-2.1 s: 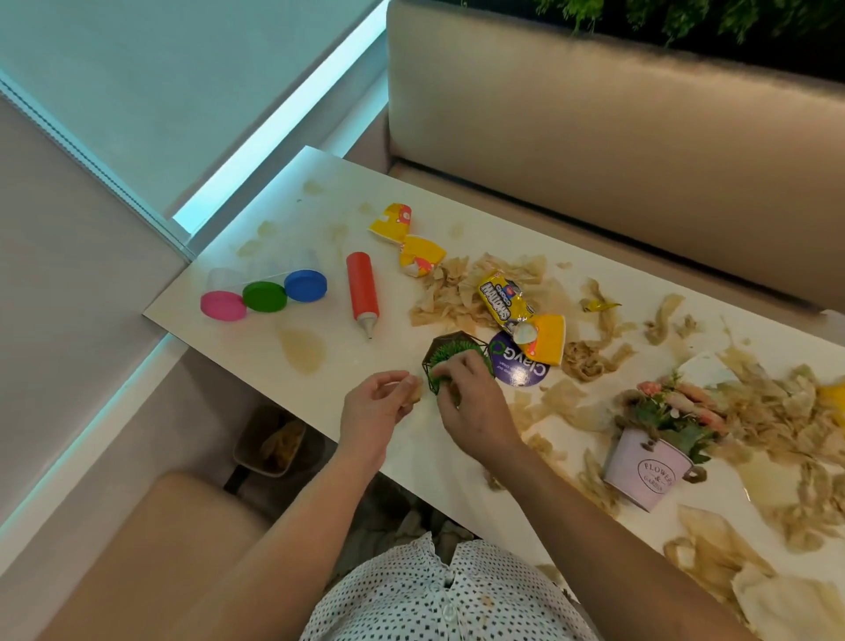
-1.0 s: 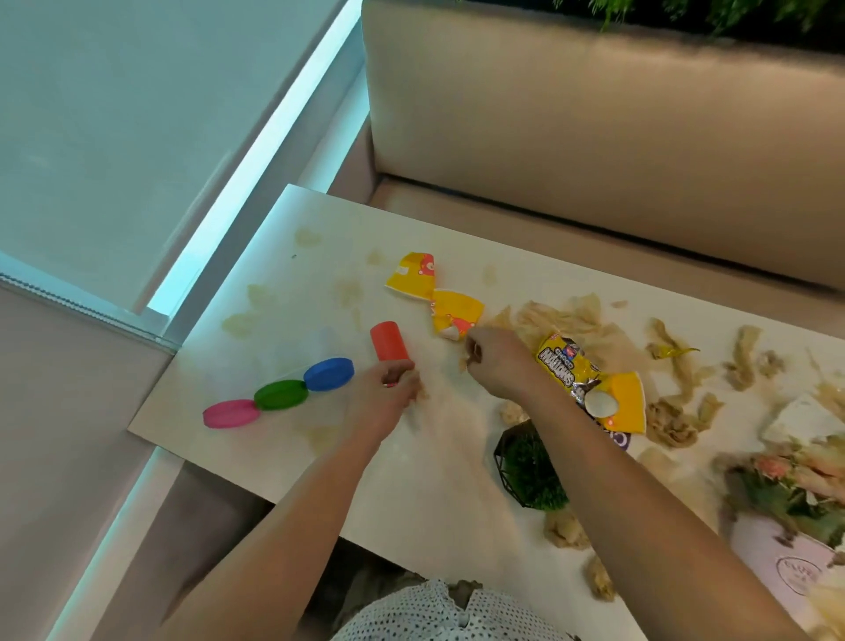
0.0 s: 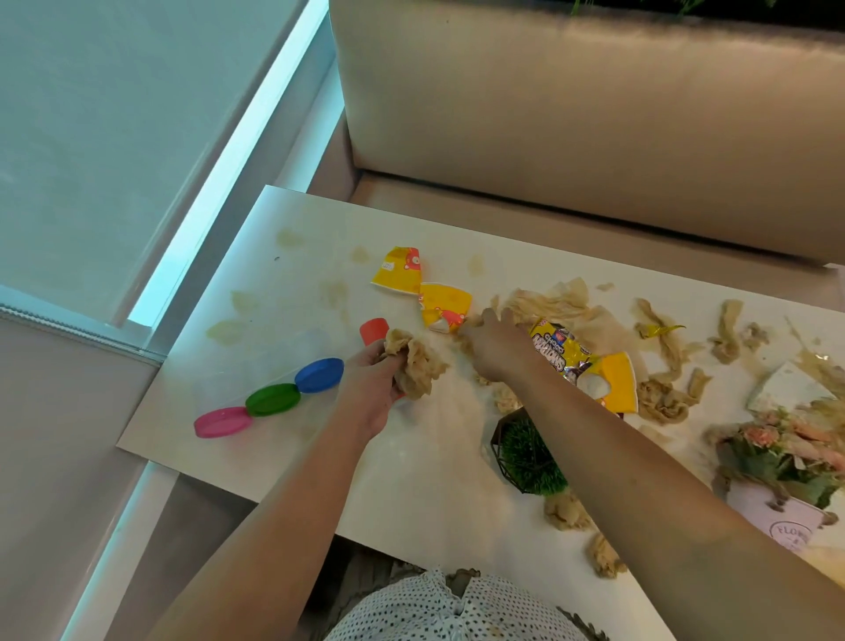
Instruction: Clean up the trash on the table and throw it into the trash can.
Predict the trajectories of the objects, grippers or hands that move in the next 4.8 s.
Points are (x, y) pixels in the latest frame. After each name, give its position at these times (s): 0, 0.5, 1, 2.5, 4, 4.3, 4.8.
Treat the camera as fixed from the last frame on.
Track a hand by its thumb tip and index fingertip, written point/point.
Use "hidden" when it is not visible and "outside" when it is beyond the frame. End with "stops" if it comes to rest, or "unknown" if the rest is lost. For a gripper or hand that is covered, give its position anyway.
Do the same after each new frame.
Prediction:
crumpled brown tissue wad: (415, 363) (422, 374) (441, 399) (159, 595) hidden hidden hidden
long soggy brown tissue: (475, 330) (494, 338) (542, 274) (141, 567) hidden hidden hidden
left hand: (403, 355)/(412, 345) (418, 364)/(421, 359) (436, 392)/(432, 379) (167, 582)/(140, 589) (170, 561)/(153, 544) (265, 513)/(253, 487) (475, 394)/(464, 362)
right hand: (487, 352)/(465, 332) (504, 321)/(493, 323) (549, 267)/(541, 262) (153, 552)/(147, 552) (212, 552)/(192, 540) (304, 501)/(280, 491) (562, 376)/(546, 364)

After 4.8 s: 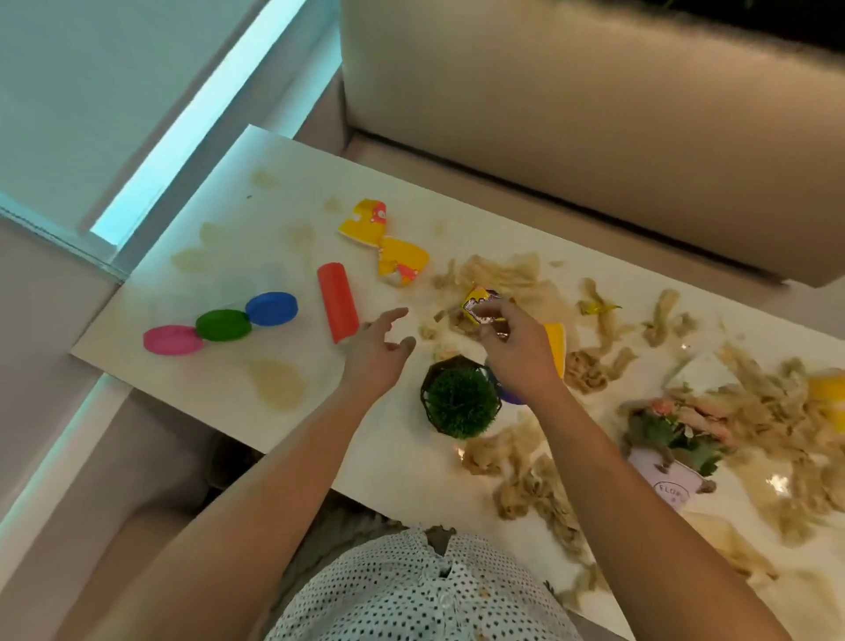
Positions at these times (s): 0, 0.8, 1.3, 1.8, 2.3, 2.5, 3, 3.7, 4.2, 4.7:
yellow marshmallow snack wrapper: (483, 308) (481, 313) (499, 293) (450, 282) (422, 273) (427, 280) (433, 260) (217, 377) (61, 456) (90, 480)
small pale tissue wad: (445, 350) (451, 348) (457, 289) (459, 295) (432, 280) (434, 286) (442, 270) (222, 388) (61, 465) (93, 487)
wrinkled brown tissue: (502, 272) (502, 272) (502, 272) (502, 272) (483, 276) (475, 279) (507, 224) (286, 307) (121, 416) (147, 446)
left hand: (410, 336)/(406, 307) (448, 352)/(452, 336) (446, 288)/(445, 269) (450, 294)/(455, 292) (421, 287)/(425, 284) (426, 290)/(428, 288) (434, 273)/(437, 276) (217, 400)/(222, 391) (37, 486)/(50, 477) (83, 498)/(78, 496)
right hand: (487, 324)/(473, 311) (490, 326)/(501, 293) (526, 287)/(523, 275) (483, 282)/(472, 273) (498, 280)/(500, 253) (503, 283)/(489, 271) (535, 222)/(527, 217) (298, 310)/(290, 301) (109, 421)/(99, 418) (128, 446)/(121, 442)

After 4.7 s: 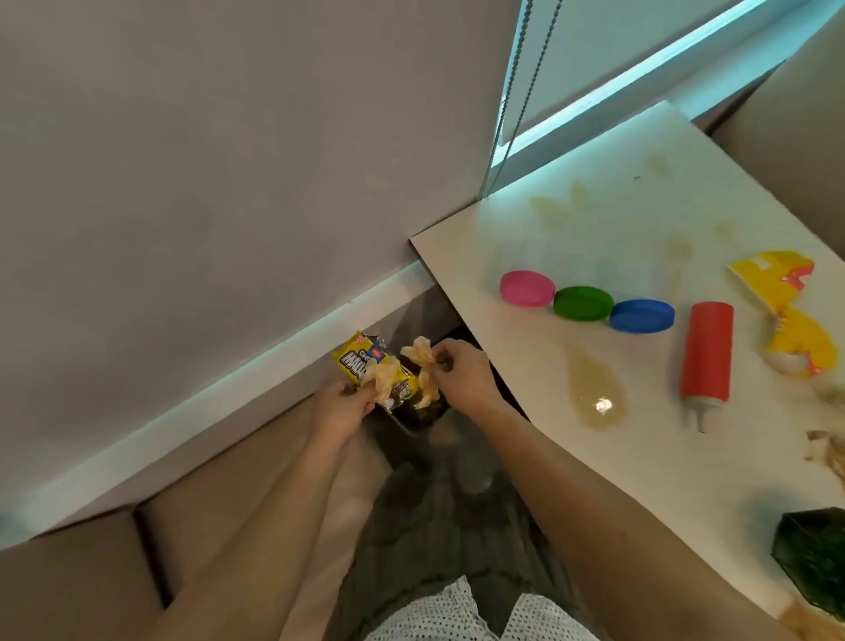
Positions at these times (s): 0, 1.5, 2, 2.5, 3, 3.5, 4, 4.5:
yellow marshmallow snack wrapper: (374, 369) (417, 392) (417, 392) (417, 392) (417, 392) hidden hidden hidden
clear plastic scrap with tissue shreds: (829, 449) (829, 449) (829, 449) (829, 449) (829, 449) (829, 449) (835, 447) outside
left hand: (377, 388)/(374, 382) (399, 386)/(385, 382) (467, 409)/(459, 397) (728, 479)/(706, 485) (820, 476)/(793, 436) (833, 451)/(818, 426) outside/(830, 420) outside/(824, 409)
right hand: (436, 368)/(430, 359) (421, 386)/(417, 372) (500, 411)/(486, 392) (794, 480)/(790, 457) outside outside/(837, 441) outside outside

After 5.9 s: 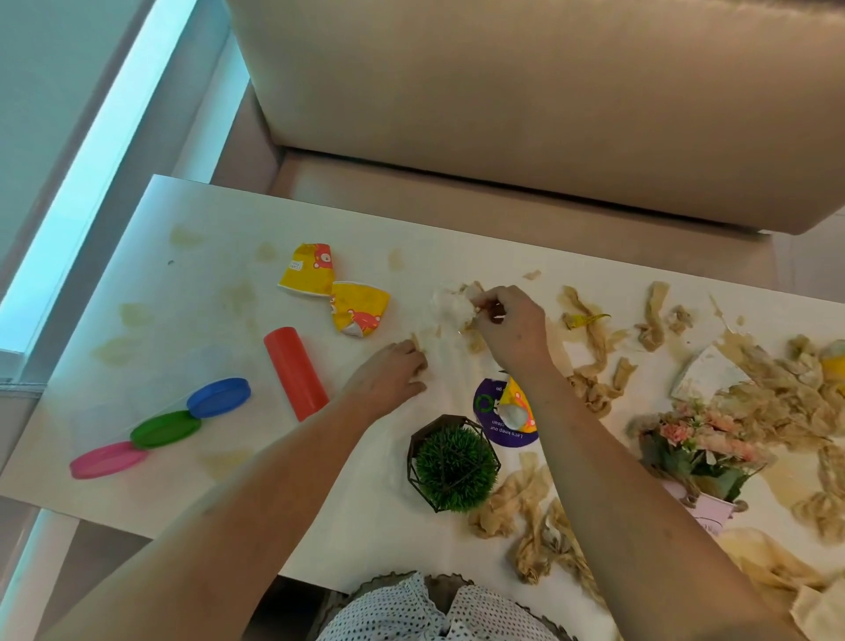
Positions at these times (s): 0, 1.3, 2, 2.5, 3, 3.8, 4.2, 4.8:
clear plastic scrap with tissue shreds: (446, 324) (447, 349) (350, 384) (157, 563) outside (194, 554) (196, 559) hidden
flat brown napkin: (554, 344) (498, 336) (436, 318) (243, 489) (76, 603) (222, 527) (228, 526) (247, 526)
left hand: (424, 381)/(422, 364) (434, 374)/(425, 335) (351, 429)/(309, 387) (176, 597)/(116, 577) outside (204, 552)/(186, 559) (205, 564)/(184, 564) (94, 625)/(63, 601)
right hand: (486, 315)/(478, 306) (529, 354)/(518, 328) (474, 316)/(451, 301) (247, 468)/(235, 462) (86, 583)/(62, 595) (224, 539)/(222, 543) (232, 548)/(228, 539) (156, 593)/(122, 584)

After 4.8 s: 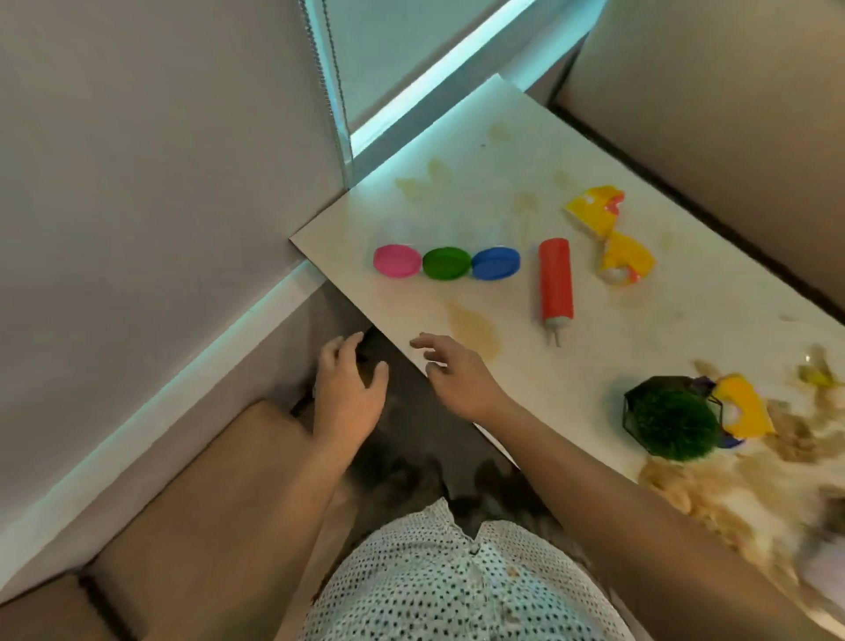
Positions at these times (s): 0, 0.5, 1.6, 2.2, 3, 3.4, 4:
crumpled brown tissue ball: (673, 484) (673, 484) (719, 519) (733, 501) (732, 510) (756, 508) (667, 433)
large twisted brown tissue: (723, 523) (723, 523) (723, 523) (723, 523) (807, 527) outside outside
left hand: (382, 363)/(360, 334) (625, 476)/(612, 437) (724, 526)/(727, 508) (749, 519)/(754, 502) (756, 528)/(753, 510) (775, 527)/(784, 514) (694, 451)/(695, 427)
right hand: (435, 369)/(411, 348) (737, 502)/(726, 478) (803, 574)/(787, 528) (802, 538)/(789, 498) outside outside outside

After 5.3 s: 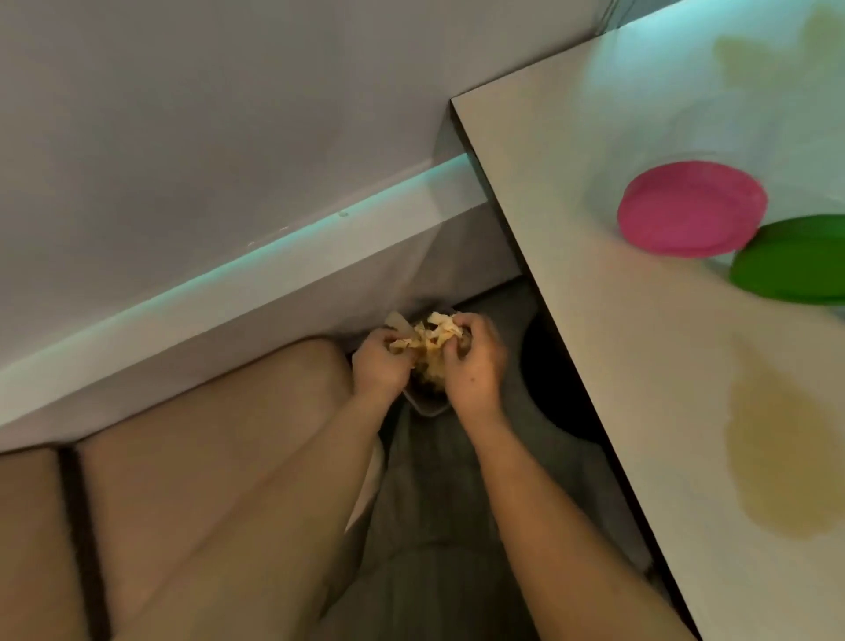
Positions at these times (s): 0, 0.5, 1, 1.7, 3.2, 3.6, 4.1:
crumpled brown tissue ball: (404, 340) (419, 355) hidden hidden hidden hidden hidden
large twisted brown tissue: (438, 338) (444, 365) stops
left hand: (415, 345)/(407, 337) (423, 359)/(421, 346) (409, 366)/(398, 334) outside outside outside outside
right hand: (452, 342)/(454, 324) (446, 385)/(456, 351) (462, 400)/(461, 345) outside outside unknown

